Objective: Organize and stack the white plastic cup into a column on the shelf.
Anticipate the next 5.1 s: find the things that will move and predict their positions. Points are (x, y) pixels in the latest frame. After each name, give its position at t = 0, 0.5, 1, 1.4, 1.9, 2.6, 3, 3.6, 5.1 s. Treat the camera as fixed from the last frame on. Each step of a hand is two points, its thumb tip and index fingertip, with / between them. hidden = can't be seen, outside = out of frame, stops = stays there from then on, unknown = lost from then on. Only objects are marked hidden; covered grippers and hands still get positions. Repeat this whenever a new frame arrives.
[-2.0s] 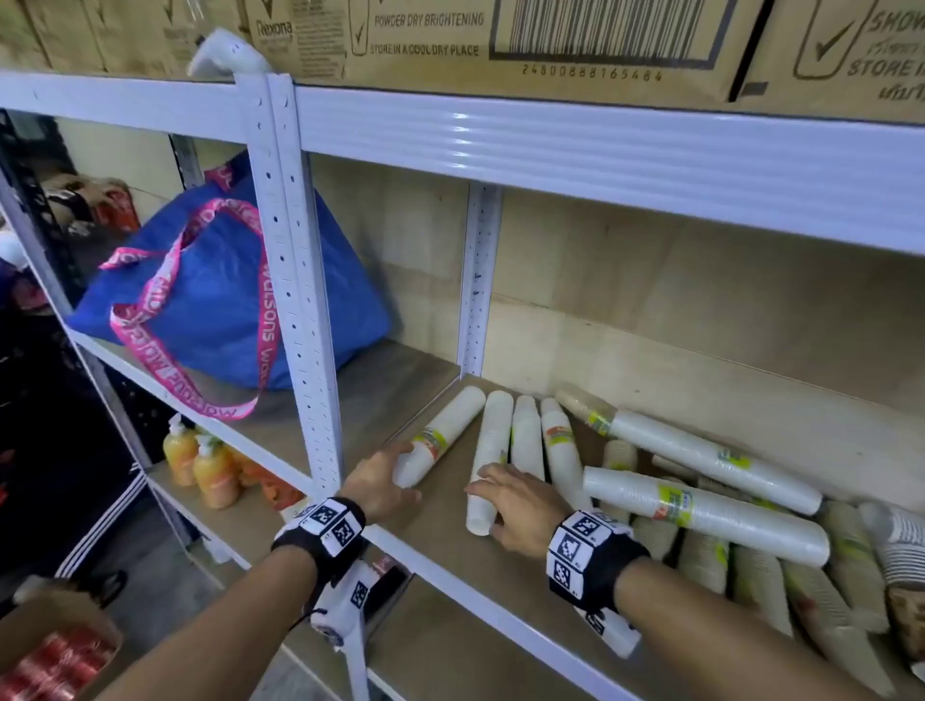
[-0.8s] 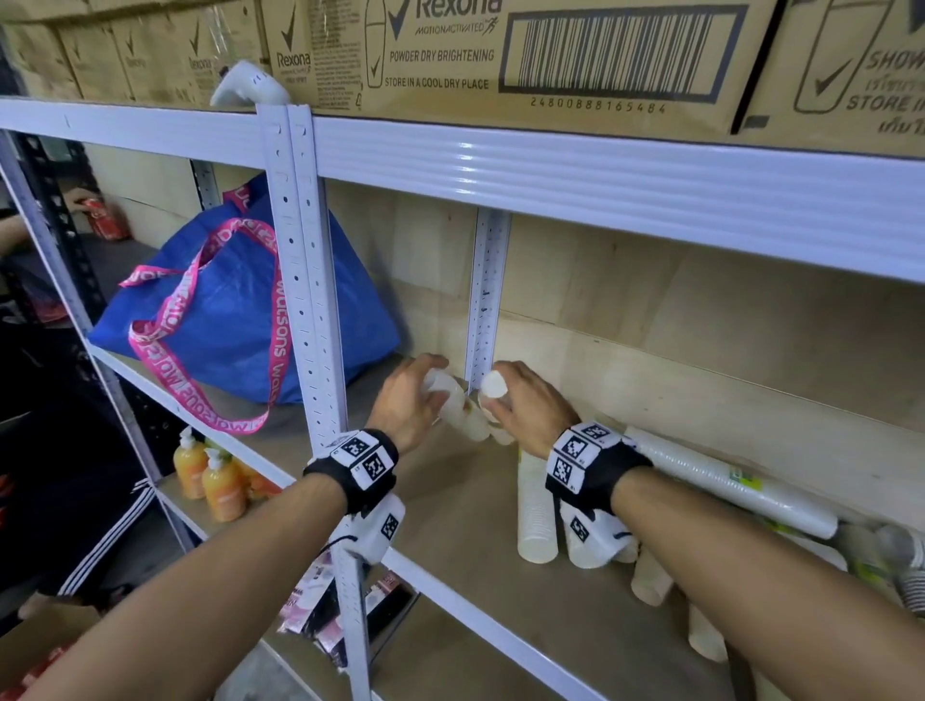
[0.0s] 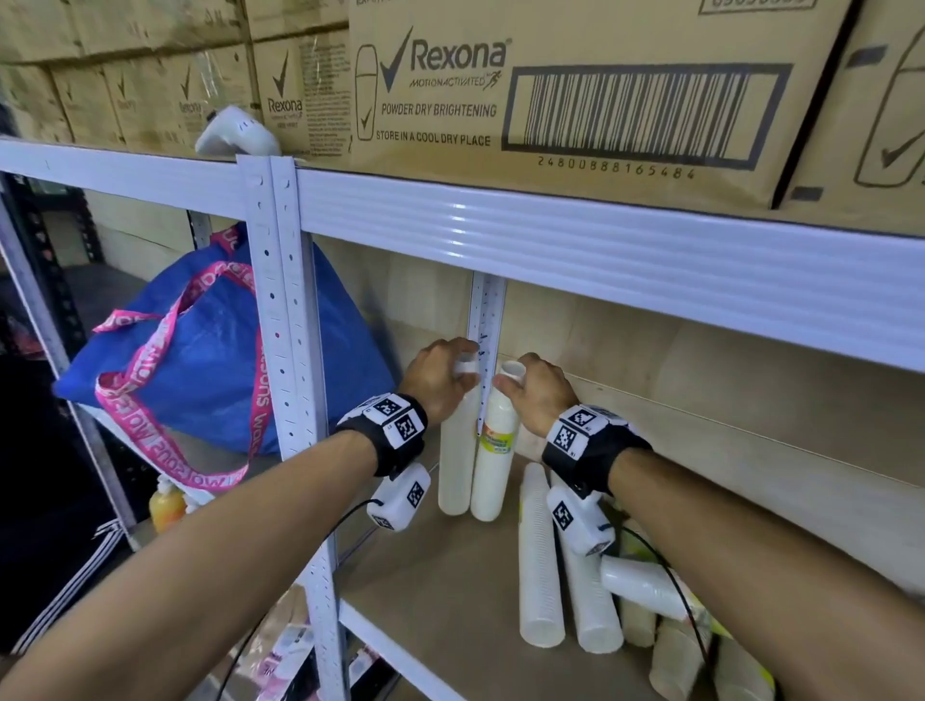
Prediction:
stack of white plastic cups: (458, 441) (464, 434) (469, 433) (469, 433) (470, 432) (513, 499) stops
stack of white plastic cups: (496, 442) (497, 437) (502, 436) (501, 437) (501, 435) (527, 481) stops
stack of white plastic cups: (538, 556) (538, 556) (538, 556) (538, 556) (538, 556) (538, 556) (538, 556) (538, 553) (543, 435)
stack of white plastic cups: (672, 597) (672, 597) (672, 597) (672, 597) (672, 597) (672, 597) (672, 597) (728, 623) (642, 483)
left hand: (476, 371)/(476, 343) (485, 368)/(474, 352) (487, 369)/(473, 378) (491, 368)/(474, 354) (485, 370)/(479, 363) (519, 341)/(509, 321) (585, 425)/(575, 396) (573, 575)/(527, 518) (543, 515)/(524, 454)
right hand: (496, 375)/(515, 373) (492, 378)/(514, 372) (495, 376)/(503, 363) (495, 377)/(502, 363) (496, 378)/(503, 363) (532, 386)/(547, 347) (606, 463)/(616, 412) (676, 630)/(667, 553) (604, 467)/(623, 432)

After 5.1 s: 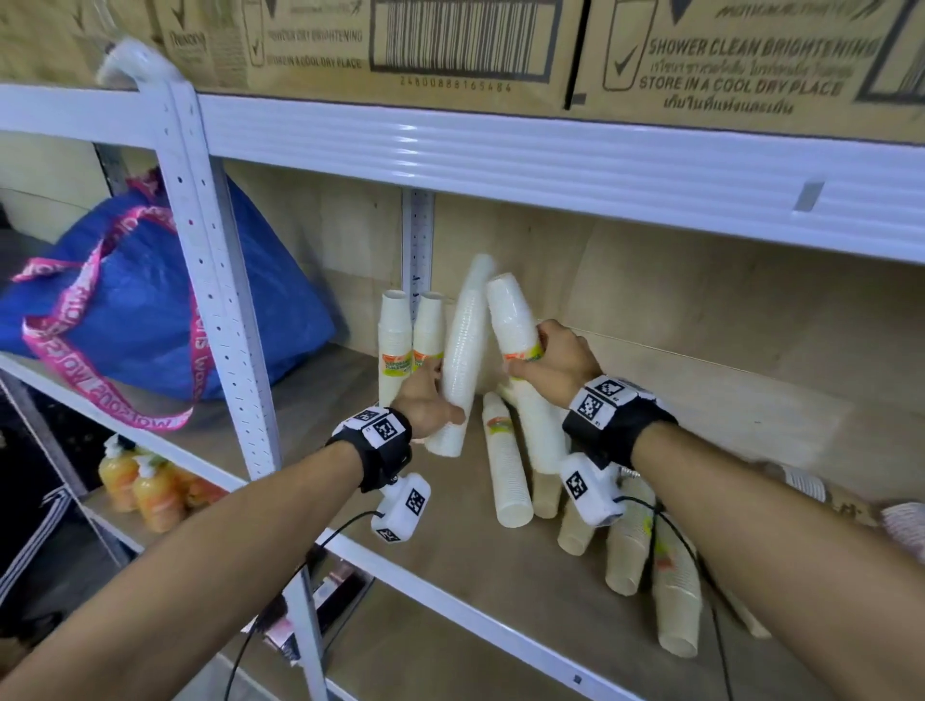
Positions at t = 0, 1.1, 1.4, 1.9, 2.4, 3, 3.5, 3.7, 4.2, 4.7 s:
stack of white plastic cups: (464, 354) (433, 405) (431, 405) (432, 410) (426, 409) (431, 407) (433, 407) (430, 406) (383, 385) (372, 389)
stack of white plastic cups: (526, 369) (468, 407) (468, 407) (467, 409) (467, 409) (468, 409) (469, 409) (466, 407) (422, 384) (405, 389)
left hand: (463, 418)/(447, 371) (445, 441)/(427, 394) (449, 357)/(435, 300) (454, 332)/(449, 317) (458, 336)/(452, 325) (445, 335)/(456, 316) (450, 334)/(455, 318) (445, 331)/(450, 313) (392, 314)/(400, 295) (382, 317)/(390, 302)
right hand: (507, 368)/(525, 341) (460, 379)/(478, 355) (468, 330)/(474, 309) (471, 330)/(469, 321) (471, 332)/(468, 323) (472, 331)/(470, 323) (472, 330)/(470, 322) (466, 330)/(466, 319) (422, 309)/(428, 299) (406, 315)/(415, 301)

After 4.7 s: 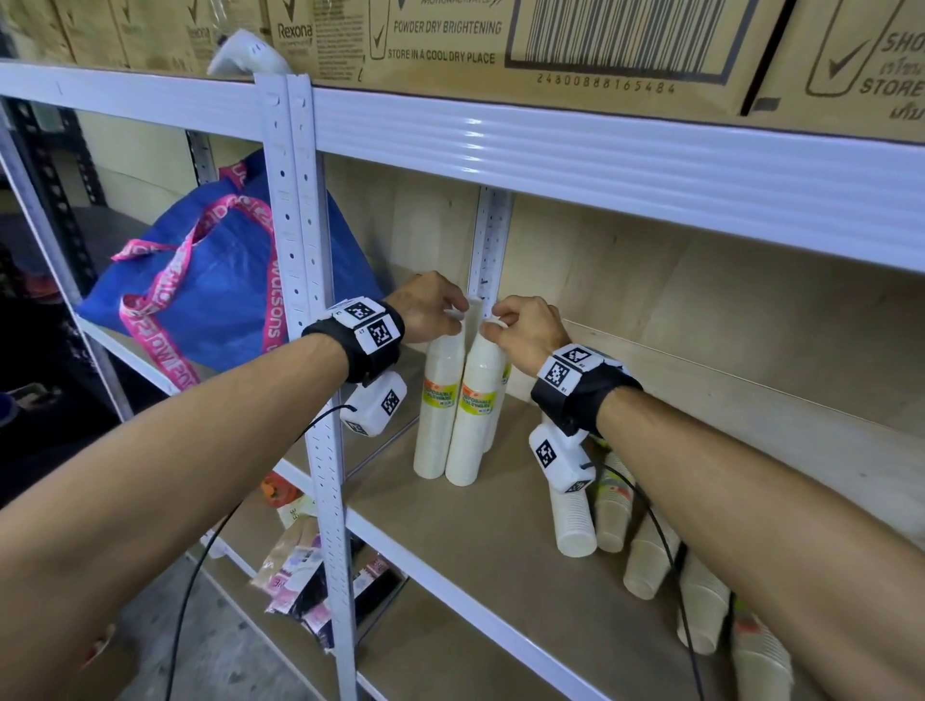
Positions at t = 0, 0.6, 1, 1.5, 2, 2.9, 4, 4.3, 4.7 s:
stack of white plastic cups: (569, 499) (569, 499) (569, 499) (569, 499) (576, 481) (562, 481) (558, 407) (559, 422) (557, 430)
stack of white plastic cups: (732, 479) (732, 479) (732, 479) (732, 479) (720, 461) (728, 458) (650, 434) (634, 450) (631, 453)
left hand: (459, 324)/(466, 307) (528, 273)/(530, 255) (605, 340)/(601, 319) (599, 442)/(572, 406) (605, 482)/(558, 444) (576, 488)/(559, 467) (554, 449)/(545, 401) (556, 463)/(548, 414) (573, 445)/(552, 397)
right hand: (483, 324)/(492, 309) (560, 301)/(561, 285) (653, 355)/(658, 333) (724, 464)/(732, 430) (746, 509)/(755, 464) (750, 501)/(759, 464) (624, 368)/(633, 332) (605, 385)/(607, 349) (601, 376)/(610, 349)

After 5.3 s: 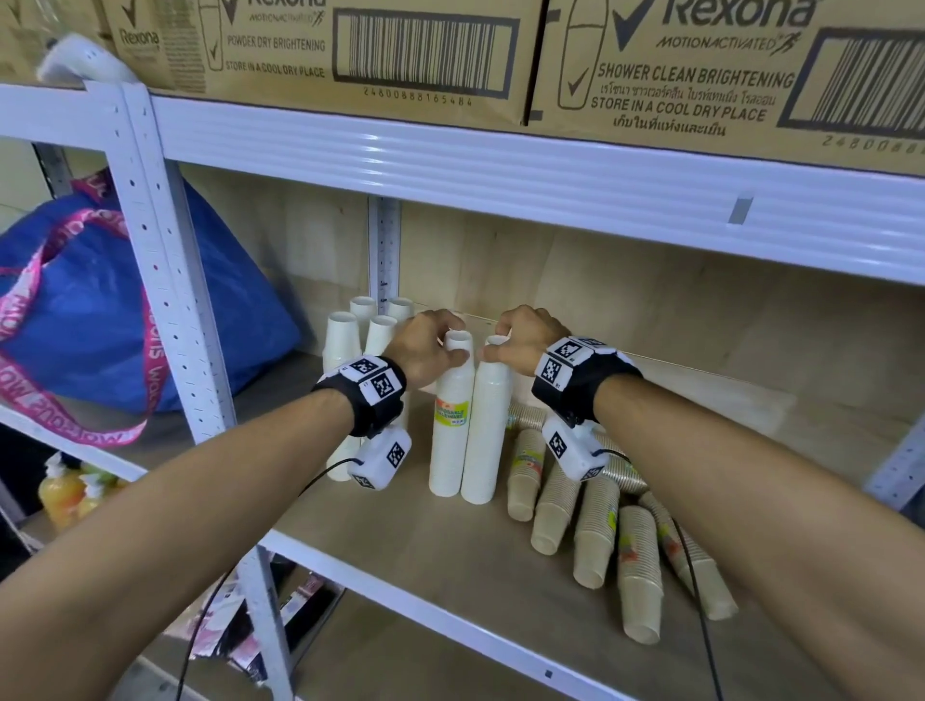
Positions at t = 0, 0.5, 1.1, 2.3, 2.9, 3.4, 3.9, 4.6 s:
stack of white plastic cups: (451, 413) (453, 415) (453, 415) (408, 428) (320, 428) (314, 424) (322, 410) (322, 410)
stack of white plastic cups: (487, 419) (490, 422) (490, 423) (458, 441) (367, 426) (355, 424) (365, 414) (365, 414)
left hand: (464, 353)/(464, 335) (469, 354)/(465, 331) (468, 355)/(464, 331) (420, 359)/(426, 343) (330, 360)/(339, 342) (327, 352)/(333, 337) (363, 311)/(365, 290) (504, 379)/(504, 360)
right hand: (484, 353)/(500, 345) (488, 353)/(504, 339) (494, 354)/(500, 343) (450, 366)/(459, 349) (362, 354)/(375, 342) (350, 351)/(363, 339) (372, 333)/(384, 320) (538, 406)/(541, 388)

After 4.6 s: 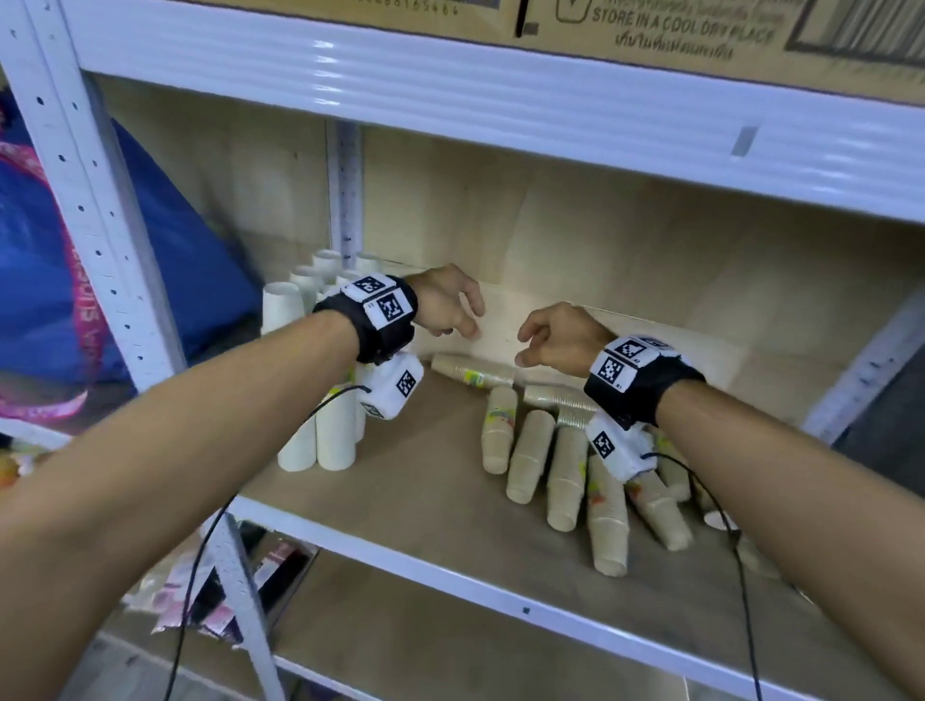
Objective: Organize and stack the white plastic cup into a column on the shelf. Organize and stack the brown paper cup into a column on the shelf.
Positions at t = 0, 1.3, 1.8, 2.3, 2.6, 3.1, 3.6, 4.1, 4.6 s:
stack of brown paper cups: (499, 429) (504, 427) (496, 418) (489, 417) (466, 393) (465, 399) (466, 409) stops
stack of brown paper cups: (529, 455) (531, 451) (521, 450) (516, 447) (503, 418) (502, 407) (501, 415) stops
left hand: (480, 334)/(480, 316) (514, 461)/(500, 408) (473, 447)/(475, 409) (462, 443)/(466, 412) (463, 403)/(466, 378) (469, 363)/(475, 348) (483, 371)/(483, 355) stops
right hand: (515, 361)/(518, 343) (535, 489)/(518, 460) (508, 484)/(501, 452) (499, 475)/(486, 452) (497, 431)/(494, 403) (503, 383)/(508, 356) (497, 380)/(509, 356) (493, 377)/(501, 358) (493, 378)/(503, 360)

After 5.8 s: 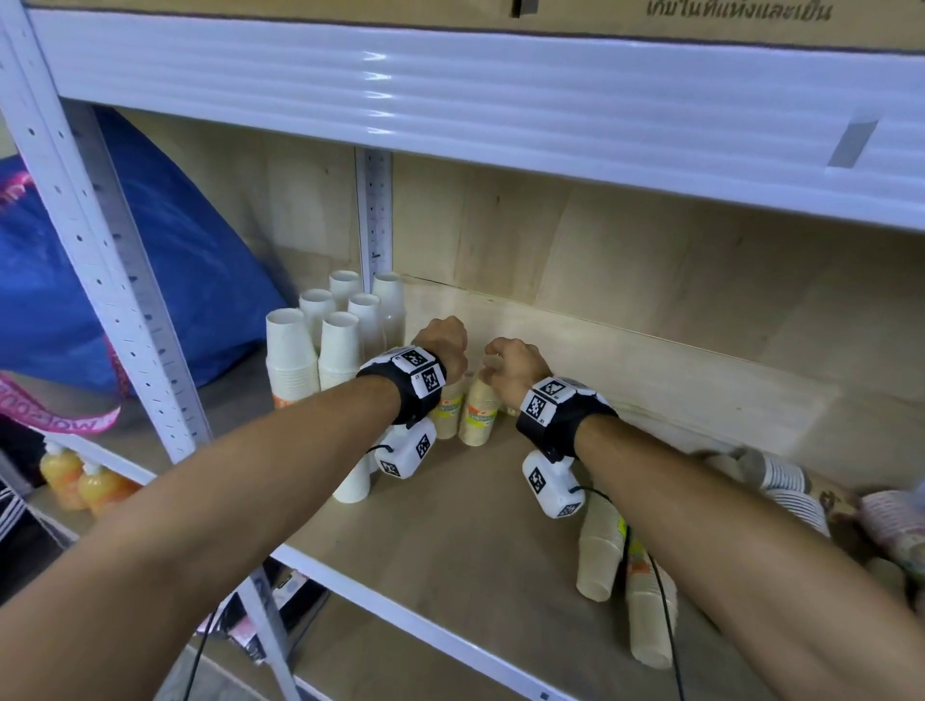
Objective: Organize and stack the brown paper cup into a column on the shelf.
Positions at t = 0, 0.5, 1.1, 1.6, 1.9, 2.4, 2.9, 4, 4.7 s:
stack of brown paper cups: (600, 546) (600, 546) (600, 546) (600, 546) (600, 546) (614, 549) (610, 541) (583, 488) (600, 507)
stack of brown paper cups: (650, 600) (650, 600) (650, 600) (650, 600) (650, 600) (665, 599) (652, 593) (625, 529) (645, 515)
left hand: (451, 357)/(457, 342) (444, 366)/(445, 350) (458, 338)/(465, 316) (580, 419)/(574, 381) (613, 489)/(604, 447) (617, 553)/(606, 494) (612, 570)/(601, 497) (577, 497)/(578, 462) (617, 457)/(618, 434)
right hand: (487, 369)/(485, 358) (470, 371)/(470, 365) (496, 377)/(507, 345) (602, 468)/(597, 417) (667, 552)/(645, 484) (685, 623)/(655, 557) (654, 643)/(631, 585) (621, 548)/(606, 504) (645, 490)/(650, 446)

